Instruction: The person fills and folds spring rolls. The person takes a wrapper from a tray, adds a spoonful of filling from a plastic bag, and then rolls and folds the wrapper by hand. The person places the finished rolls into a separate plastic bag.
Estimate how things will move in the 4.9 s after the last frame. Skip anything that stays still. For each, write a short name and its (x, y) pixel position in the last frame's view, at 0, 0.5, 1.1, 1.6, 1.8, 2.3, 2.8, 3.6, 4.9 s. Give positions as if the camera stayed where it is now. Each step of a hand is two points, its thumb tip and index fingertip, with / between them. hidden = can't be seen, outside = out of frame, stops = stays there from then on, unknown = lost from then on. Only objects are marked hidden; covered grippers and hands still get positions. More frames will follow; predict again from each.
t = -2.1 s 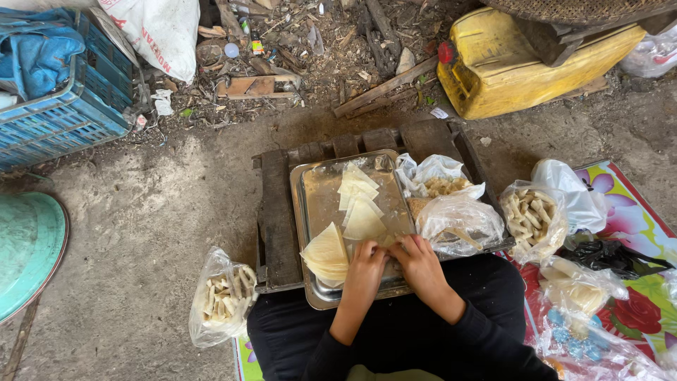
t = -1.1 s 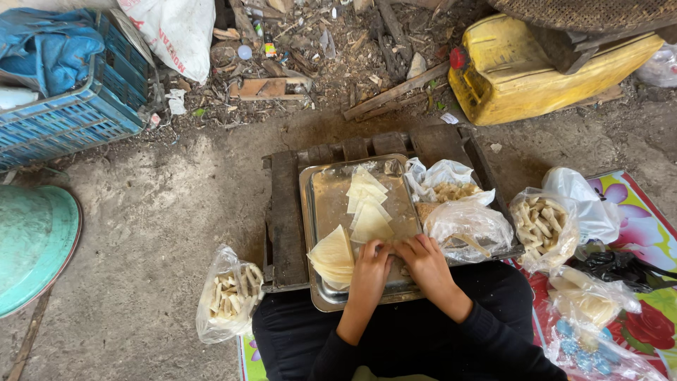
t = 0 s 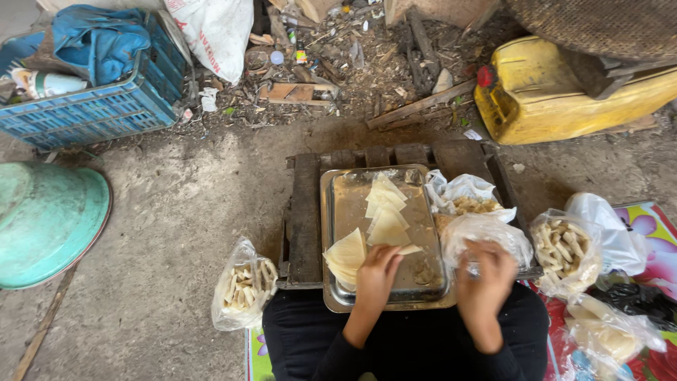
small wooden spoon: (487, 254) (484, 254) (499, 253) (503, 257) (486, 254) (496, 273) (435, 278) (473, 282) (492, 261)
pale spring roll wrapper: (405, 251) (228, 290) hidden hidden hidden hidden hidden hidden hidden
pale spring roll wrapper: (387, 230) (387, 230) (392, 228) (390, 225) (416, 263) (416, 270) (414, 267) (416, 268) (410, 267)
left hand: (401, 257)/(398, 248) (237, 288)/(219, 286) (390, 250)/(389, 242) (387, 244)/(385, 243) (413, 288)/(411, 273) (401, 289)/(401, 280) (397, 288)/(398, 283) (407, 290)/(412, 274) (404, 284)/(405, 277)
right hand: (463, 255)/(465, 245) (491, 264)/(497, 260) (509, 263)/(511, 256) (521, 266)/(525, 260) (500, 261)/(502, 255) (527, 287)/(518, 280) (464, 287)/(458, 280) (508, 292)/(502, 288) (414, 293)/(416, 278)

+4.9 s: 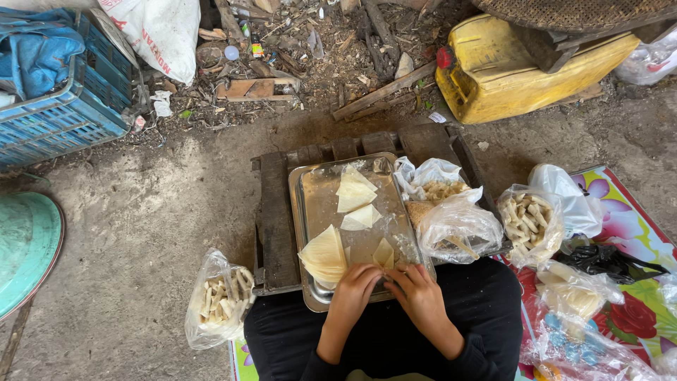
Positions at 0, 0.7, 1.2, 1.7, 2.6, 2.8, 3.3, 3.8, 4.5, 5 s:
pale spring roll wrapper: (384, 259) (382, 258) (385, 252) (382, 251) (380, 249) (379, 244) (378, 242) (373, 241) (227, 294) hidden
left hand: (378, 278)/(378, 271) (377, 272)/(377, 267) (376, 263)/(379, 256) (379, 265)/(379, 253) (378, 257)/(376, 249) (378, 256)/(377, 242) (376, 256)/(375, 237) (371, 247)/(366, 240) (238, 285)/(227, 278) (361, 220)/(360, 218)
right hand: (389, 285)/(390, 270) (386, 269)/(388, 261) (386, 264)/(386, 257) (391, 258)/(385, 248) (387, 257)/(383, 243) (391, 252)/(383, 240) (392, 252)/(382, 234) (418, 247)/(420, 236) (475, 251)/(476, 249) (471, 241)/(468, 246)

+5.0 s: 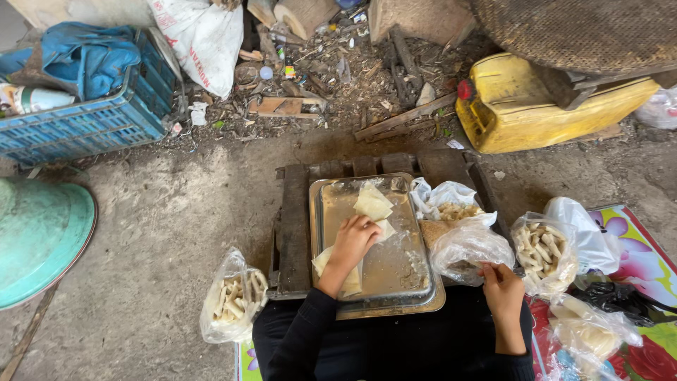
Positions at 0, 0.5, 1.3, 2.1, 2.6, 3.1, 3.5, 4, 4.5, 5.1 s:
small wooden spoon: (481, 266) (484, 276) (418, 276) (401, 268) (487, 282) (478, 268) stops
pale spring roll wrapper: (383, 229) (389, 259) (385, 267) (380, 266) (383, 264) (384, 270) (381, 274) (377, 272) stops
left hand: (379, 235)/(377, 233) (386, 242)/(385, 239) (377, 247)/(372, 234) (369, 279)/(366, 275) (380, 281)/(381, 270) (377, 282)/(376, 280) (375, 290)/(376, 282) (373, 290)/(373, 284) (372, 276)/(369, 271) (372, 275)/(372, 271)
right hand: (486, 266)/(482, 270) (517, 288)/(512, 285) (450, 280)/(444, 277) (432, 279)/(432, 273) (522, 293)/(517, 292) (495, 290)/(512, 276) (394, 303)/(398, 286) (382, 295)/(385, 283) (380, 278)/(379, 271) (382, 272)/(383, 267)

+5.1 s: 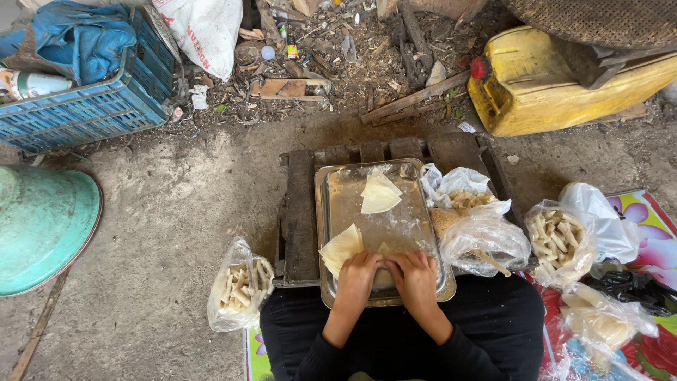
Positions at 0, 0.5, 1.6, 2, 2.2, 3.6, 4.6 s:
pale spring roll wrapper: (385, 257) (384, 255) (378, 252) (377, 251) (378, 249) (237, 282) hidden
left hand: (377, 266)/(378, 262) (377, 267)/(376, 262) (378, 261)/(376, 256) (377, 260)/(375, 249) (377, 260)/(375, 247) (240, 284)/(226, 282) (366, 209)/(369, 205)
right hand: (388, 263)/(389, 258) (387, 260)/(388, 256) (389, 261)/(383, 253) (386, 257)/(383, 248) (386, 254)/(382, 246) (488, 270)/(500, 258) (492, 260)/(490, 255)

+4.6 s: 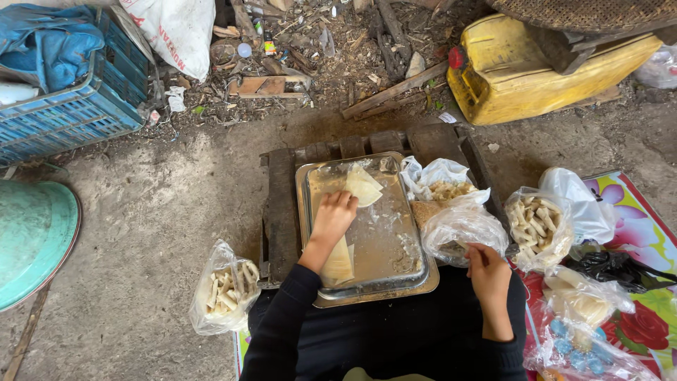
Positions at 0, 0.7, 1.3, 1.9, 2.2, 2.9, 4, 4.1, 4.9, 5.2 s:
small wooden spoon: (465, 247) (467, 264) (410, 263) (446, 259) (477, 254) (465, 248) stops
pale spring roll wrapper: (362, 190) (394, 255) (390, 256) (391, 256) (395, 256) (397, 256) (393, 256) (393, 259) (391, 250) (390, 249)
left hand: (348, 205)/(351, 201) (380, 281)/(377, 267) (373, 271)/(367, 263) (373, 271)/(371, 263) (382, 272)/(386, 263) (385, 276)/(386, 265) (387, 271)/(385, 268) (387, 265)/(385, 263) stops
right hand: (474, 250)/(472, 245) (503, 278)/(496, 273) (442, 277)/(439, 271) (483, 274)/(478, 269) (506, 269)/(503, 262) (419, 292)/(422, 283) (401, 275)/(399, 264) (403, 269)/(402, 261) (395, 260)/(394, 253) (397, 264)/(392, 254)

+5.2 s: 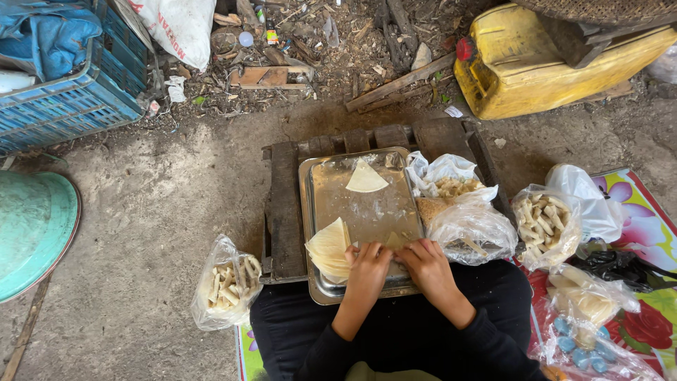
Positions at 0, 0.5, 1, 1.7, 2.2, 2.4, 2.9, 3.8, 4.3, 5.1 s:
pale spring roll wrapper: (396, 247) (395, 245) (393, 247) (391, 242) (389, 242) (387, 240) (388, 234) (254, 272) hidden hidden
pale spring roll wrapper: (366, 179) (366, 179) (366, 179) (366, 179) (366, 179) (366, 179) (366, 179) (366, 179) (366, 179) (358, 166)
left hand: (390, 259)/(391, 255) (392, 257)/(390, 255) (389, 254)/(388, 253) (389, 249)/(387, 242) (386, 246)/(384, 244) (386, 248)/(383, 244) (386, 242)/(383, 234) (255, 281)/(251, 280) (308, 244)/(297, 230) (350, 178)/(352, 178)
right hand: (402, 262)/(397, 251) (409, 260)/(399, 248) (404, 259)/(397, 247) (403, 249)/(395, 241) (398, 248)/(392, 240) (398, 243)/(392, 235) (397, 235)/(392, 223) (458, 259)/(458, 257) (477, 258)/(489, 247) (478, 254)/(478, 244)

